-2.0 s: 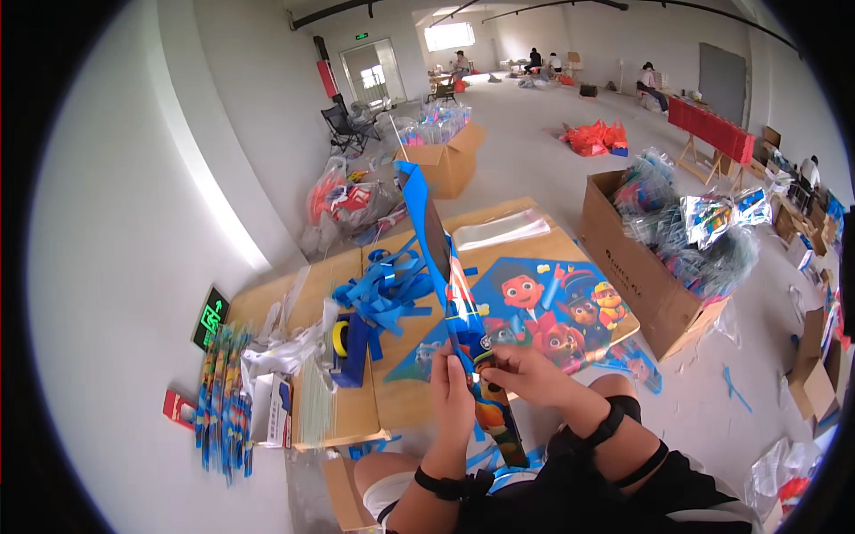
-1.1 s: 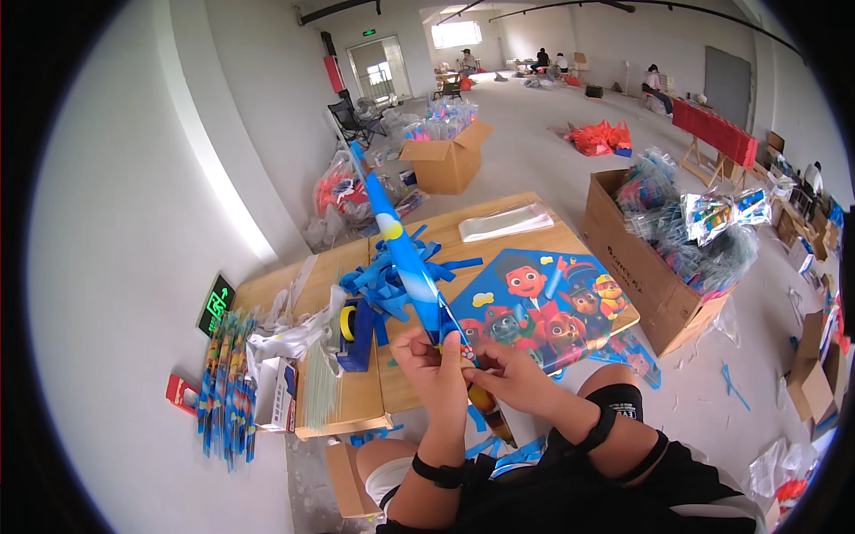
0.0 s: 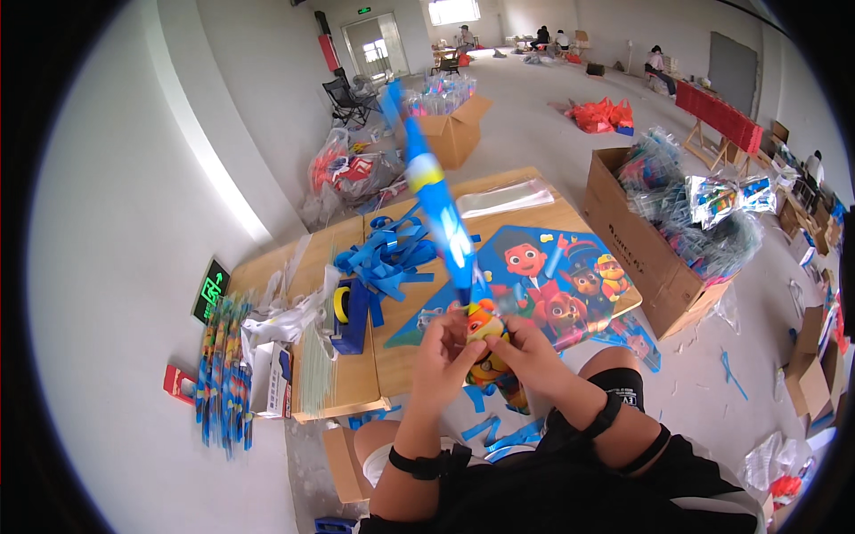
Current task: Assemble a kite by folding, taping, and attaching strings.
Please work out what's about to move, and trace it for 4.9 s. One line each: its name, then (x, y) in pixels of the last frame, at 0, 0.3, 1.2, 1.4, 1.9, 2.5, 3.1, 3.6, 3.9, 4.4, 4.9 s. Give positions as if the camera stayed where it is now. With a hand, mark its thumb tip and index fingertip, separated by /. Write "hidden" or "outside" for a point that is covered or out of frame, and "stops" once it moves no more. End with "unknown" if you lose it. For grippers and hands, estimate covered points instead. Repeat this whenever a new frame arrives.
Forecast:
rolled blue cartoon kite: (465, 278) (478, 267) (509, 267) (530, 262) (542, 260) (547, 262) (610, 277) (600, 304) (611, 297) (627, 293) (607, 304)
left hand: (473, 338)/(463, 324) (472, 346)/(465, 338) (507, 366)/(500, 353) (511, 377)/(504, 367) (507, 378)/(500, 366) (512, 391)/(495, 387) (647, 523)/(685, 512) unknown
right hand: (484, 345)/(478, 337) (492, 335)/(481, 328) (500, 359)/(497, 354) (511, 346)/(507, 346) (516, 338)/(511, 333) (523, 326)/(519, 328) (574, 325)/(571, 322) (573, 337)/(568, 334) (572, 340)/(568, 336) (594, 340)/(590, 331) (582, 353)/(578, 347)

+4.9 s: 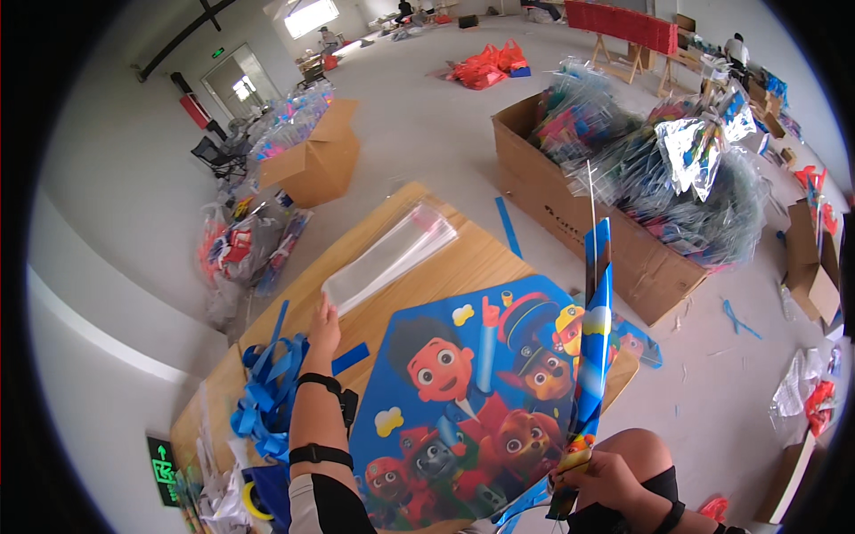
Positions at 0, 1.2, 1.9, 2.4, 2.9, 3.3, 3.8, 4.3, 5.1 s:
rolled blue cartoon kite: (589, 387) (565, 384) (538, 402) (528, 435) (469, 523) outside outside outside outside
clear plastic sleeve: hidden (340, 250) (268, 509) outside outside outside outside (246, 520) outside
left hand: (335, 304)/(328, 296) (295, 290)/(293, 291) (276, 533)/(250, 514) outside outside outside outside outside outside
right hand: (567, 479)/(560, 470) (553, 477)/(545, 469) (535, 482)/(530, 475) (520, 502)/(509, 494) outside outside outside outside outside

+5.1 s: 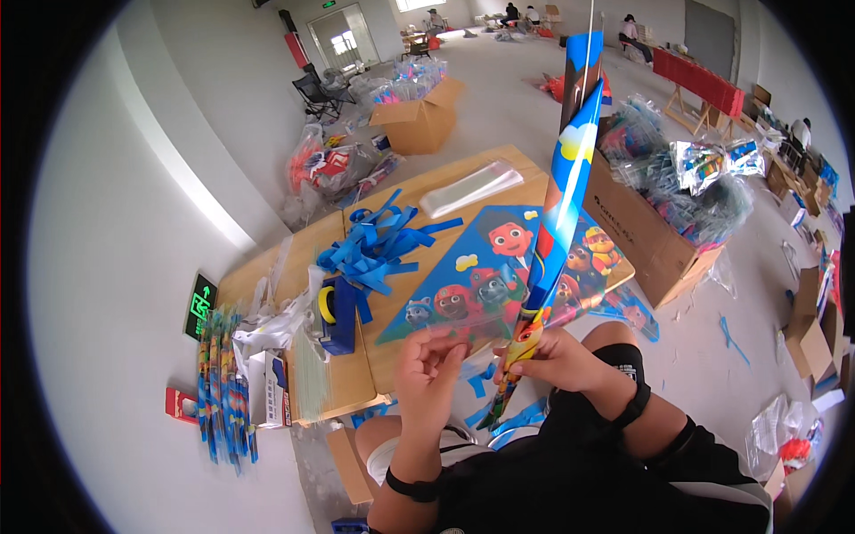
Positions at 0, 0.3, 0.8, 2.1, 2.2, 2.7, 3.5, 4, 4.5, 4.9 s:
rolled blue cartoon kite: (542, 287) (563, 282) (546, 287) (636, 261) (633, 259) (632, 270) (639, 277) (634, 286) (604, 291) (602, 295)
clear plastic sleeve: (474, 334) (477, 347) (478, 357) (410, 326) (417, 327) (449, 345) (480, 365) (496, 360) (525, 374) (526, 374)
left hand: (457, 348)/(446, 334) (466, 359)/(449, 340) (487, 362)/(468, 350) (415, 344)/(400, 354) (425, 345)/(410, 355) (446, 351)/(433, 350) (482, 368)/(476, 361) (491, 365)/(493, 357) (517, 372)/(520, 364) (516, 372)/(520, 359)
right hand: (513, 369)/(501, 361) (519, 369)/(506, 359) (513, 383)/(498, 373) (726, 247)/(723, 235) (731, 243)/(726, 231) (736, 225)/(731, 215) (731, 227)/(722, 208) (718, 235)/(707, 217) (647, 234)/(639, 227) (633, 252)/(627, 240)

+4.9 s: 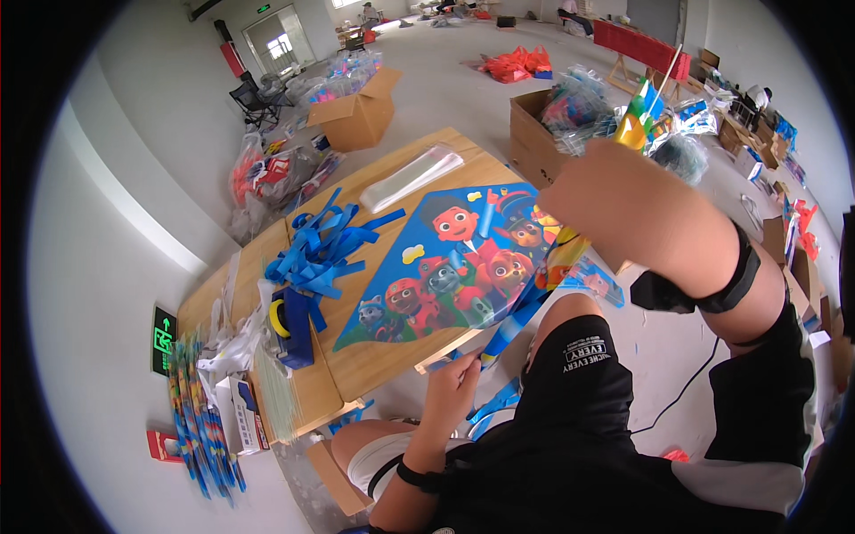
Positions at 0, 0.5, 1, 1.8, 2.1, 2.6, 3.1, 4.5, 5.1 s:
rolled blue cartoon kite: (550, 274) (500, 300) (473, 345) (458, 363) (464, 367) (463, 378) hidden (478, 354) (473, 368)
clear plastic sleeve: (486, 363) (480, 360) (474, 355) (454, 361) (462, 364) (456, 368) (452, 353) (477, 349) (473, 368)
left hand: (475, 363)/(478, 348) (473, 349)/(481, 354) (449, 345)/(466, 334) (447, 363)/(438, 338) (436, 365)/(434, 357) (391, 379)/(384, 375) (449, 368)/(440, 351) (253, 435)/(264, 438) (353, 531)/(347, 527)
right hand: (579, 223)/(571, 211) (483, 356)/(476, 353) (483, 329)/(488, 303) (480, 354)/(476, 343) (472, 350)/(477, 344) (458, 353)/(465, 349) (463, 365)/(448, 357) (500, 323)/(489, 323) (490, 345)/(481, 348)

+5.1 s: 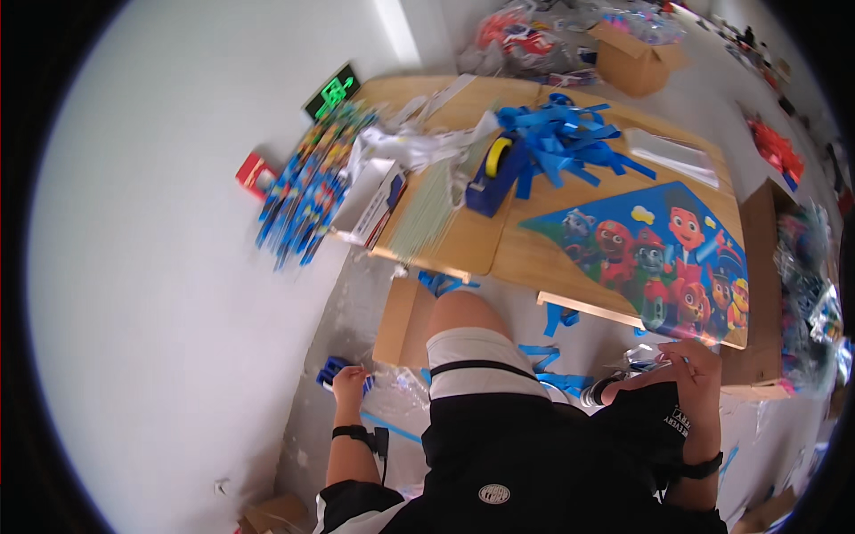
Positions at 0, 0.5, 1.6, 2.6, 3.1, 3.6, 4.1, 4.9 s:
rolled blue cartoon kite: (644, 358) (598, 363) (614, 371) (667, 330) (726, 336) (742, 384) (731, 381) (718, 355)
clear plastic sleeve: (644, 358) (598, 363) (614, 369) (671, 312) (730, 325) (746, 374) (734, 373) (722, 348)
left hand: (362, 371)/(360, 364) (366, 399)/(370, 398) (330, 380)/(347, 373) (640, 331)/(645, 299) (712, 283)/(717, 271) (710, 301)/(746, 318) (690, 302)/(723, 323) (693, 301)/(707, 260)
right hand: (673, 355)/(666, 350) (653, 351)/(644, 347) (658, 361)/(649, 356) (705, 322)/(714, 287) (763, 322)/(766, 310) (784, 344)/(788, 351) (771, 357)/(775, 360) (744, 341)/(774, 309)

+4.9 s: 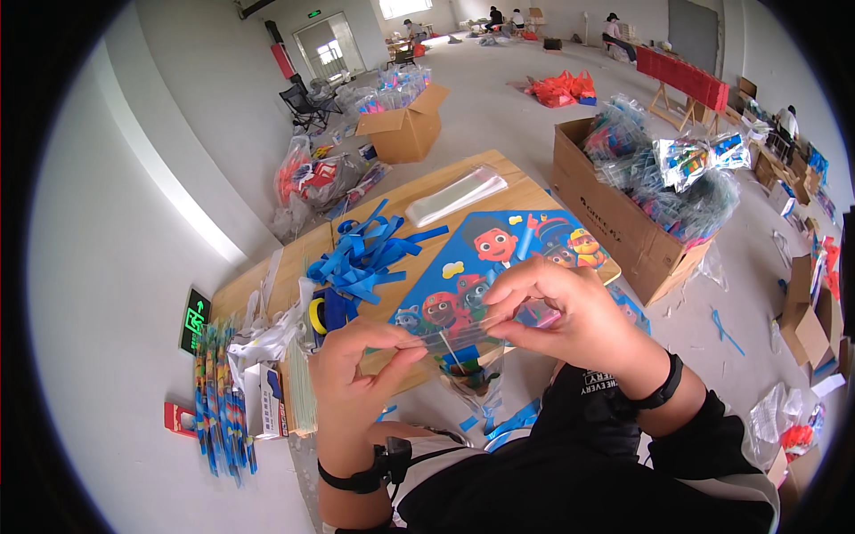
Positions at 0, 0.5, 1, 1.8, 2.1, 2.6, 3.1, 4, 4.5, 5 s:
rolled blue cartoon kite: (468, 371) (477, 361) (476, 369) (473, 355) (534, 275) (467, 326) (279, 393) hidden hidden hidden
clear plastic sleeve: (468, 363) (477, 357) (472, 364) (467, 327) (544, 259) (471, 320) (279, 393) hidden hidden hidden
left hand: (423, 352)/(391, 331) (455, 351)/(447, 342) (420, 348)/(409, 334) (461, 355)/(450, 329) (512, 409)/(519, 382) (430, 391)/(449, 366) (271, 445)/(274, 433) (261, 461)/(265, 449) (344, 409)/(355, 402) (464, 355)/(456, 328)
right hand: (498, 336)/(491, 298) (487, 338)/(485, 334) (488, 338)/(482, 336) (500, 380)/(495, 371) (543, 289)/(538, 293) (503, 308)/(497, 306) (481, 392)/(473, 386) (466, 389)/(451, 386) (643, 522)/outside (651, 420)/(632, 425)

